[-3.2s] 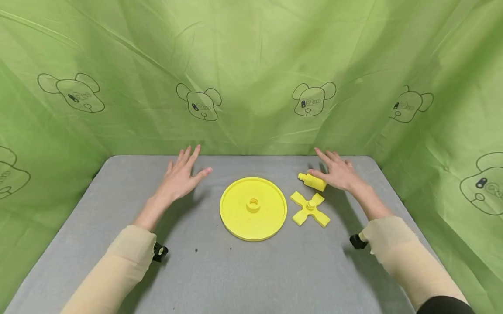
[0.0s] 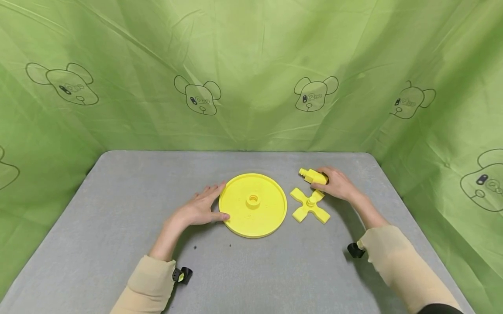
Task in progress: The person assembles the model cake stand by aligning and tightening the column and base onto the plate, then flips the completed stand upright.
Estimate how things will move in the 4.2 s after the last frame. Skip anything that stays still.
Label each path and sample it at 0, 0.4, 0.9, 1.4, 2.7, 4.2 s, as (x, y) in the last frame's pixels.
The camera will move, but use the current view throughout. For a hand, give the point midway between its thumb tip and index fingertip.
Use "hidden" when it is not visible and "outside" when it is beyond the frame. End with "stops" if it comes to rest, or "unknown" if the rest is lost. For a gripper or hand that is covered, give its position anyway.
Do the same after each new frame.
yellow threaded column: (314, 176) (314, 176) (316, 176) (315, 170) (292, 157) (259, 181)
right hand: (314, 179) (314, 180) (315, 178) (313, 169) (292, 156) (257, 176)

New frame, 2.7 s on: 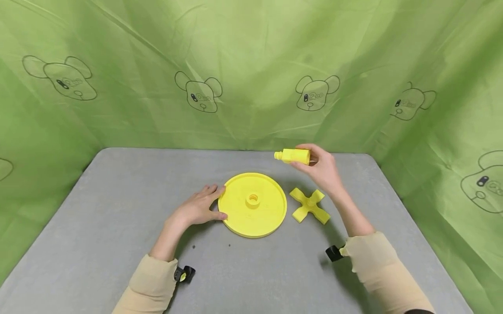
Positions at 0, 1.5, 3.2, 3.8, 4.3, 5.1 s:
yellow threaded column: (294, 156) (260, 180) (254, 192) stops
right hand: (293, 155) (258, 175) (250, 182) (250, 185) stops

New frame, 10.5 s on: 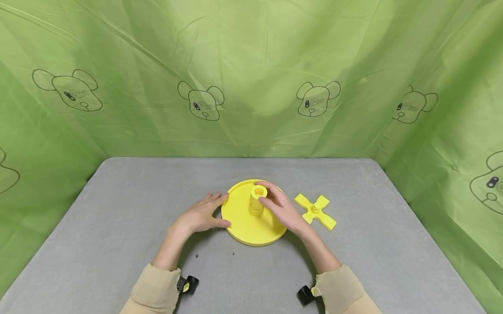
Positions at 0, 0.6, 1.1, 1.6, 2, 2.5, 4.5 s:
right hand: (255, 192) (255, 191) (255, 193) (261, 192) (273, 192) (291, 193) (321, 215)

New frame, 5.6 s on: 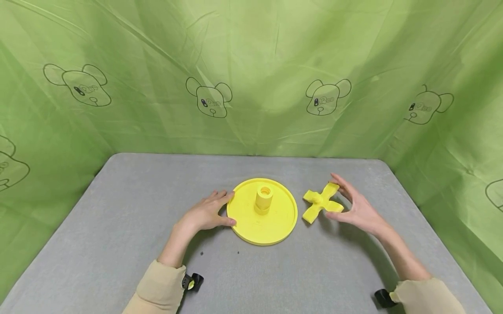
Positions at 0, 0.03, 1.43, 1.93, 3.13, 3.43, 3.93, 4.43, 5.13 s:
yellow cross-shaped base: (322, 202) (323, 202) (299, 180) (287, 177) (267, 183) stops
right hand: (330, 195) (330, 193) (296, 166) (281, 164) (252, 184) (249, 191) (244, 192) (260, 173) (278, 179)

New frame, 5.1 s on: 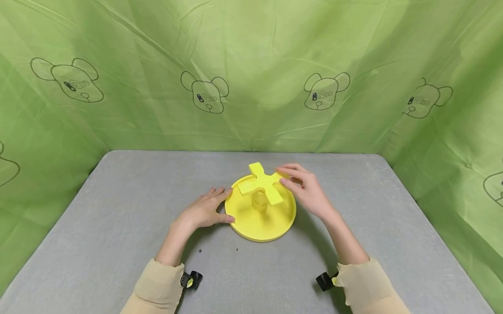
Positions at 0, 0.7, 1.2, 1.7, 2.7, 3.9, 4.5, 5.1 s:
right hand: (276, 176) (278, 190) (276, 196) (284, 176) (279, 182) (279, 193) (281, 183) (279, 187)

